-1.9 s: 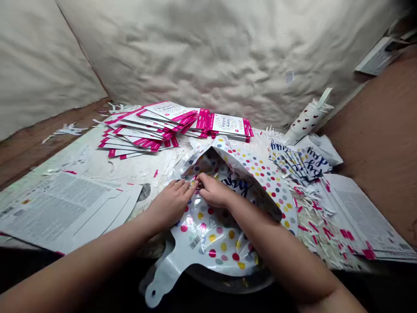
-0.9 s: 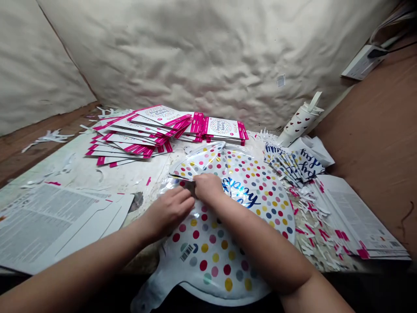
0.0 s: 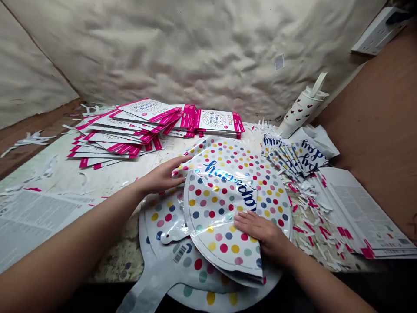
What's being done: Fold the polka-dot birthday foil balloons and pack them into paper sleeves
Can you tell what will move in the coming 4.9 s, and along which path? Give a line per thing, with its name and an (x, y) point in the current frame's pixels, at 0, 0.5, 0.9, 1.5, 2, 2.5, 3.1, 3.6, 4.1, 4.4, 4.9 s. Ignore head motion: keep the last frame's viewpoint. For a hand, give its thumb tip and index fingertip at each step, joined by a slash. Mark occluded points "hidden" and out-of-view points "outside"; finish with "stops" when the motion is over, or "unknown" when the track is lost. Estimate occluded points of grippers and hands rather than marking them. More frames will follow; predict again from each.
polka-dot birthday foil balloon: (222, 222) (220, 214) (222, 220) (216, 199) (212, 197) (231, 238) (229, 203) (222, 205) (359, 121) (295, 157) hidden
polka-dot birthday foil balloon: (235, 183) (235, 183) (235, 183) (235, 183) (235, 183) (235, 183) (235, 183) (235, 183) (211, 191) (210, 191) (210, 196)
left hand: (188, 180)/(193, 160) (184, 162)/(185, 163) (239, 214)/(245, 193) (203, 207)/(210, 189) (220, 233)/(217, 204) (210, 242)/(234, 231) (220, 203)/(210, 211) (221, 203)/(209, 203) (233, 247)/(249, 220) (231, 220)/(227, 204) (247, 272)/(265, 250)
right hand: (248, 236)/(234, 224) (247, 230)/(234, 220) (254, 233)/(242, 229) (242, 192)/(246, 201) (240, 216)/(233, 214) (253, 232)/(248, 216) (246, 198)/(247, 196) (227, 222)/(218, 202) (353, 145)/(357, 131) (295, 153)/(296, 151) (282, 242)/(262, 236)

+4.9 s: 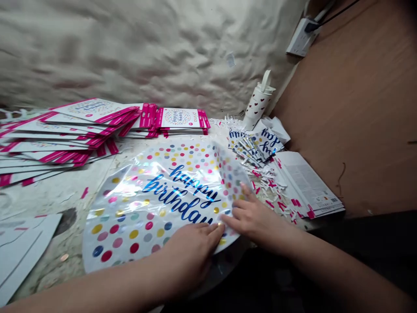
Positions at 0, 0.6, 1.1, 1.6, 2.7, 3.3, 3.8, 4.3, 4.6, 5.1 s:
polka-dot birthday foil balloon: (173, 196) (179, 197) (176, 173) (185, 174) (129, 178) (141, 167) (172, 210) (174, 213) (176, 213) (170, 210)
left hand: (206, 258)/(225, 235) (86, 281)/(119, 244) (113, 181)/(111, 177) (145, 225)/(152, 203) unknown
right hand: (237, 223)/(221, 222) (248, 204)/(245, 207) (221, 158)/(227, 161) (156, 216)/(159, 189) (85, 248)/(83, 221) (150, 182)/(150, 183) (202, 219)/(186, 208) (207, 232)/(191, 224) (207, 232)/(192, 225) (204, 234)/(183, 227)

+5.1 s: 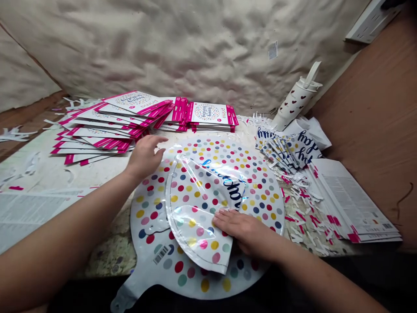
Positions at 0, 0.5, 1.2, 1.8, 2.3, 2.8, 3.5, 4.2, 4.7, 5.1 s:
polka-dot birthday foil balloon: (202, 204) (219, 197) (210, 197) (210, 199) (210, 200) (203, 184) (200, 187) (218, 227) (209, 196) (207, 195)
left hand: (168, 150)/(170, 143) (204, 219)/(218, 218) (180, 156)/(182, 150) (223, 185)/(223, 164) (235, 192)/(242, 177) (167, 169)/(174, 158) (209, 223)/(206, 195) (198, 237)/(213, 222) (208, 195)/(197, 201) (204, 195)/(196, 197)
right hand: (232, 234)/(213, 223) (243, 185)/(237, 190) (237, 220)/(221, 212) (240, 214)/(253, 183) (232, 224)/(221, 222) (236, 176)/(238, 188) (234, 200)/(223, 189) (234, 237)/(219, 232) (218, 185)/(215, 176) (204, 196)/(200, 179)

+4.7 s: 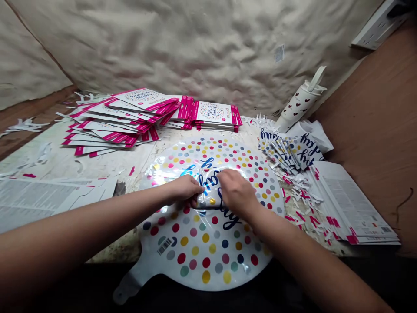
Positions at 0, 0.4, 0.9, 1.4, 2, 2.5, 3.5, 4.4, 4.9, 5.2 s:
polka-dot birthday foil balloon: (212, 191) (209, 191) (330, 133) (293, 151) hidden hidden hidden hidden hidden hidden
polka-dot birthday foil balloon: (208, 217) (208, 217) (208, 217) (208, 217) (210, 199) (212, 199) (213, 206) (205, 194) (211, 181) (210, 172)
left hand: (211, 190)/(200, 196) (207, 190)/(199, 192) (234, 203)/(236, 212) (232, 288)/(239, 266) (233, 260)/(223, 251) (240, 245)/(227, 240) (143, 274)/(159, 249) (133, 229)/(156, 214) (162, 170)/(157, 179) (160, 168)/(156, 166)
right hand: (220, 181)/(217, 173) (207, 191)/(203, 176) (319, 157)/(325, 135) (290, 143)/(308, 139) (246, 263)/(234, 256) (233, 246)/(234, 244) (249, 250)/(248, 250) (280, 244)/(263, 222) (265, 179)/(269, 190) (262, 170)/(266, 180)

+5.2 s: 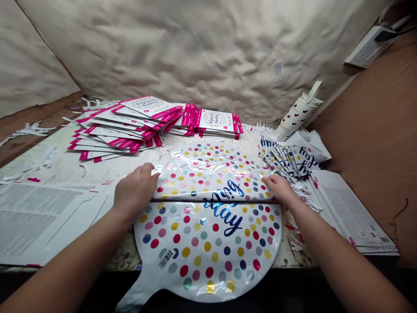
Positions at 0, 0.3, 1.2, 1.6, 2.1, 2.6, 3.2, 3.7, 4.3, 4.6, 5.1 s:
polka-dot birthday foil balloon: (212, 178) (205, 179) (204, 178) (188, 172) (189, 168) (213, 154) (203, 208) stops
left hand: (163, 175)/(159, 172) (191, 213)/(192, 191) (228, 225)/(216, 191) unknown
right hand: (262, 178)/(267, 188) (244, 169)/(254, 160) (255, 174)/(267, 161) (165, 213)/(150, 191) (169, 193)/(167, 187) (232, 193)/(222, 187) (236, 219)/(231, 200) (236, 184)/(230, 180) (235, 207)/(223, 206) (243, 235)/(231, 228) (250, 183)/(244, 185)

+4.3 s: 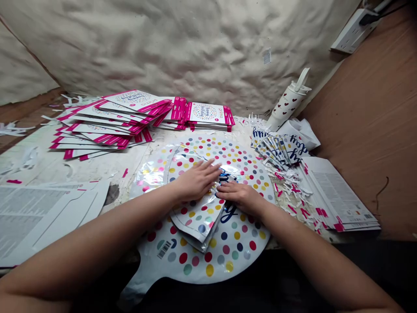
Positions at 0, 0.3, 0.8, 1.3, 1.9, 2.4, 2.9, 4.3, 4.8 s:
polka-dot birthday foil balloon: (197, 198) (198, 198) (201, 197) (199, 195) (200, 197) (196, 199) (197, 195) (214, 207) (216, 187)
left hand: (212, 183)/(217, 170) (220, 183)/(225, 169) (219, 181)/(218, 165) (225, 184)/(234, 175) (226, 187)/(233, 175) (223, 186)/(229, 173) (220, 185)/(223, 170) (200, 212)/(211, 195) (199, 200)/(198, 206)
right hand: (228, 197)/(216, 197) (236, 222)/(224, 216) (242, 173)/(237, 175) (237, 237)/(234, 208) (232, 216)/(236, 181) (231, 246)/(220, 216) (224, 214)/(211, 213) (237, 207)/(241, 180) (227, 194)/(224, 195)

